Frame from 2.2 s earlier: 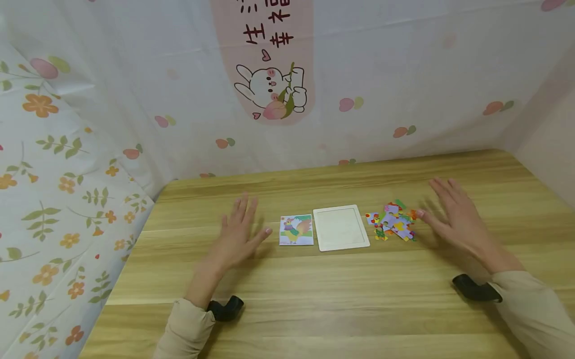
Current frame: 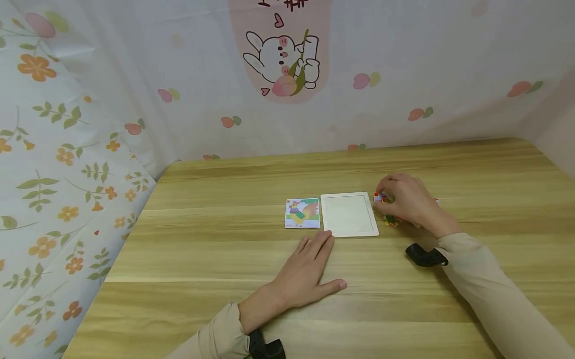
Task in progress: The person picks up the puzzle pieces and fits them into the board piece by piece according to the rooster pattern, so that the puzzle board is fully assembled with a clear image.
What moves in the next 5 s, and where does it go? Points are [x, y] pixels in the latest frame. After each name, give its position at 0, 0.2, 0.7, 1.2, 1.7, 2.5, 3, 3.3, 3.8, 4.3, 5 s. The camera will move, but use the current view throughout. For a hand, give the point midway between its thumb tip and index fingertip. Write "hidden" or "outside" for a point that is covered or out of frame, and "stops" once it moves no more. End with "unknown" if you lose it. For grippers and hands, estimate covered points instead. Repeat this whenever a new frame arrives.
lavender corner puzzle piece with rooster head: [380, 198] [378, 194] [353, 201] [333, 201] stops
right hand: [380, 201] [377, 198] [352, 204] [332, 204] [333, 204] [332, 203] [338, 199] stops

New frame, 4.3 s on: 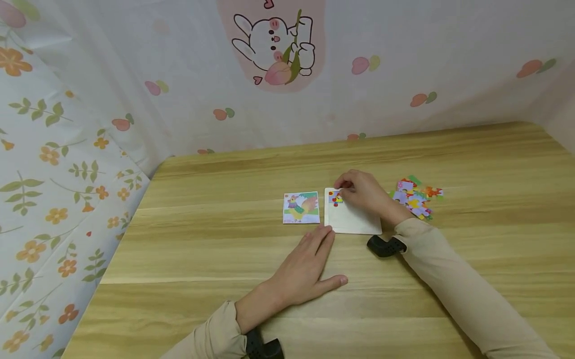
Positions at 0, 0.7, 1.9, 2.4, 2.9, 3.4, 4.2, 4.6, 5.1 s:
right hand: [343, 189] [341, 190] [414, 157] [439, 183] [423, 198] [434, 190] [426, 198] stops

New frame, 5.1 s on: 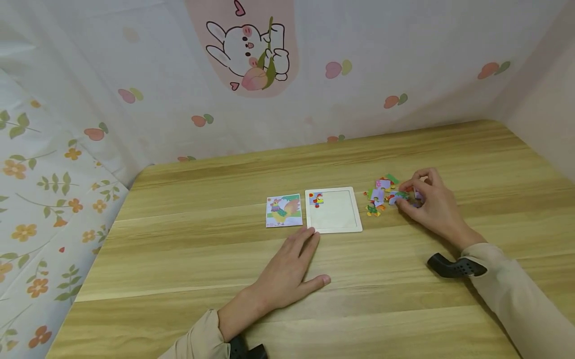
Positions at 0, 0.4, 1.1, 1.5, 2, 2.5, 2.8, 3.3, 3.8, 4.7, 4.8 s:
lavender and teal edge puzzle piece: [396, 197] [393, 201] [392, 200] [367, 182] [324, 192] [327, 196] stops
right hand: [405, 197] [402, 203] [401, 201] [377, 184] [332, 186] [335, 190] [335, 193] [333, 189] [333, 200] stops

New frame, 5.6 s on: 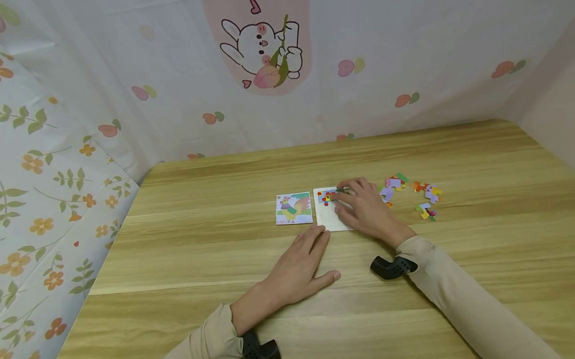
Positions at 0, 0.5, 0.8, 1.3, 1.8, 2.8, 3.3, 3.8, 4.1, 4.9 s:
right hand: [337, 202] [339, 202] [338, 202] [351, 188] [394, 178] [399, 192] [391, 192] [391, 192] [392, 191] [433, 173]

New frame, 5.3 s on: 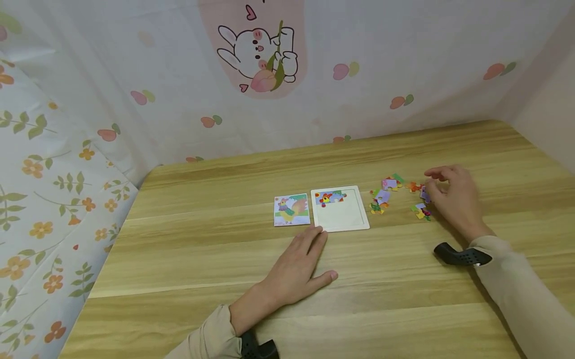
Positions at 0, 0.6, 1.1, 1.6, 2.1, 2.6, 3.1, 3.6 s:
green and red corner puzzle piece: [398, 179] [398, 178] [399, 180] [405, 179] [410, 176] [395, 169] [356, 185] [350, 194]
right hand: [433, 178] [404, 178] [401, 181] [407, 179] [417, 170] [398, 164] [368, 177] [359, 187]

